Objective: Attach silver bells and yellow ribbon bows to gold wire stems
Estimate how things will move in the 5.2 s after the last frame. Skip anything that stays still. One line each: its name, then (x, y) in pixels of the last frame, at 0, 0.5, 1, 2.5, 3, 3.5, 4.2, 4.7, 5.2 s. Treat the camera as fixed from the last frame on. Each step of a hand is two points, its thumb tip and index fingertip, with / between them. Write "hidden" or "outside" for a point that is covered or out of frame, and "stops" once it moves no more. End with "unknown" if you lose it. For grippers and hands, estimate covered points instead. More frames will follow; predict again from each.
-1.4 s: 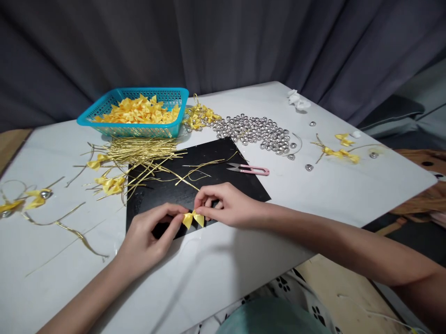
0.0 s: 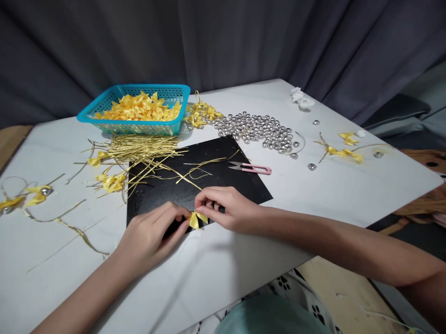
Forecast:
yellow ribbon bow: (197, 220) (196, 222) (191, 218) (189, 204) (186, 207) (188, 213) (190, 206) (194, 215) (190, 215)
left hand: (185, 221)/(189, 220) (187, 220)/(186, 223) (181, 218)/(184, 221) (182, 216)/(182, 219) (180, 211)/(176, 218) (183, 211)/(178, 208) (181, 210)/(176, 209) (185, 211)/(184, 216) (190, 217)/(184, 204)
right hand: (197, 209)/(199, 213) (197, 213)/(198, 217) (201, 209)/(203, 215) (187, 215)/(191, 217) (191, 221)/(198, 218) (190, 214)/(195, 209) (186, 217)/(192, 223) (193, 229)/(198, 221) (190, 212)/(191, 210)

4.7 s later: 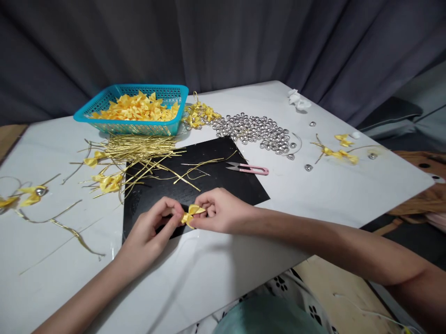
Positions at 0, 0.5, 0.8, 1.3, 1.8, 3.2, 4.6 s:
curved gold wire stem: (199, 165) (199, 165) (199, 165) (199, 165) (199, 165) (199, 165) (220, 198)
left hand: (182, 211)/(181, 216) (187, 217)/(181, 204) (186, 223)/(187, 209) (99, 177)/(105, 177) unknown
right hand: (190, 229)/(196, 221) (188, 212)/(189, 210) (189, 209)/(192, 210) (211, 183)/(212, 183) (217, 179)/(214, 182) (228, 184)/(211, 175) (231, 182)/(217, 180)

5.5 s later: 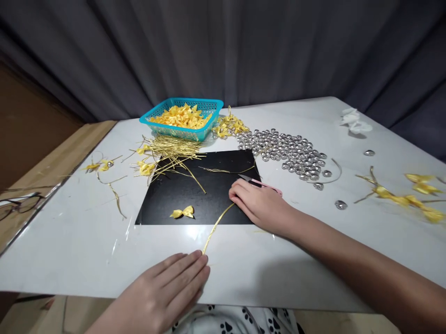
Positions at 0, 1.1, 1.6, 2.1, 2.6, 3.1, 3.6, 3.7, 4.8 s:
curved gold wire stem: (217, 223) (219, 191) stops
thin bent gold wire: (220, 171) (220, 171) (220, 171) (218, 164) (234, 173) stops
right hand: (233, 199)/(233, 201) (241, 188)/(239, 193) (229, 174)/(226, 173) (224, 165)/(224, 168) (239, 159)/(238, 162) (235, 148)/(234, 154) (253, 193)/(248, 188) (252, 193)/(248, 188) (246, 194)/(244, 193)

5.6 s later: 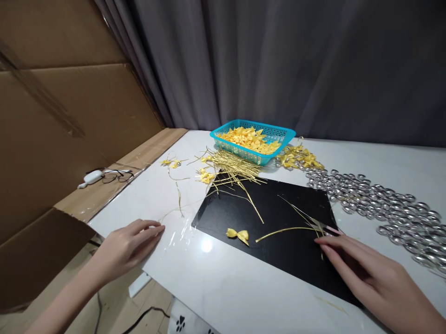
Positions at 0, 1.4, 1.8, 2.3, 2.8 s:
fine gold thread: (169, 212) (187, 170) (271, 213) (273, 213) (257, 198)
left hand: (154, 239)/(165, 230) (175, 157)/(171, 158) (135, 148)/(132, 150) (166, 178)/(165, 180) (143, 162)/(143, 165)
right hand: (326, 250)/(316, 244) (178, 212)/(180, 187) (267, 178)/(259, 181) (273, 172)/(267, 185) (267, 172)/(263, 189)

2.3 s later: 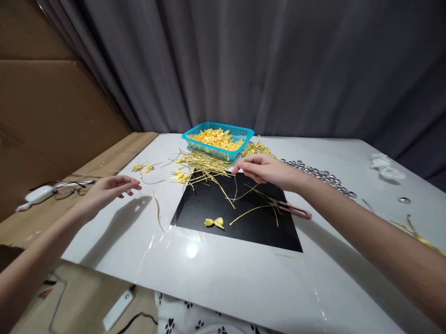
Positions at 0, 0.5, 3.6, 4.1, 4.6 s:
fine gold thread: (238, 196) (225, 186) (221, 202) (217, 204) (214, 203)
left hand: (139, 182)/(138, 185) (112, 167)/(112, 171) (70, 193)/(68, 192) (70, 190)/(69, 187) (54, 186)/(45, 186)
right hand: (235, 163)/(232, 175) (229, 163)/(229, 178) (224, 196)/(233, 207) (221, 201)/(230, 210) (218, 199)/(226, 208)

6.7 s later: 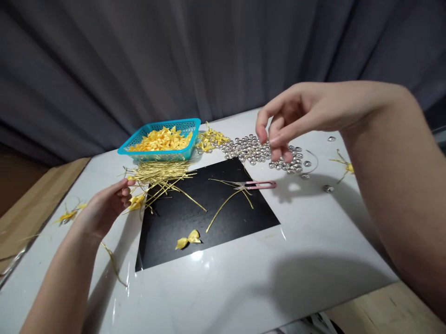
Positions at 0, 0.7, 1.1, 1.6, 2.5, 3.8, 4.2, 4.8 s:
yellow ribbon bow: (188, 240) (188, 240) (200, 216) (203, 217) (215, 217) (214, 216) (211, 217) (209, 218)
fine gold thread: hidden (261, 106) (236, 193) (257, 202) (258, 202) (229, 213) hidden hidden
left hand: (135, 180)/(135, 184) (173, 227)/(170, 218) (201, 223)/(197, 228) (219, 218)/(211, 219) (216, 216)/(216, 222) (210, 216)/(203, 218) (208, 216)/(201, 218) (206, 215)/(197, 217)
right hand: (265, 134)/(257, 145) (286, 56)/(264, 49) (225, 169)/(226, 172) (213, 191)/(212, 196) (212, 189)/(214, 195) (220, 197)/(211, 199) (221, 204)/(214, 206) (224, 206)/(219, 213)

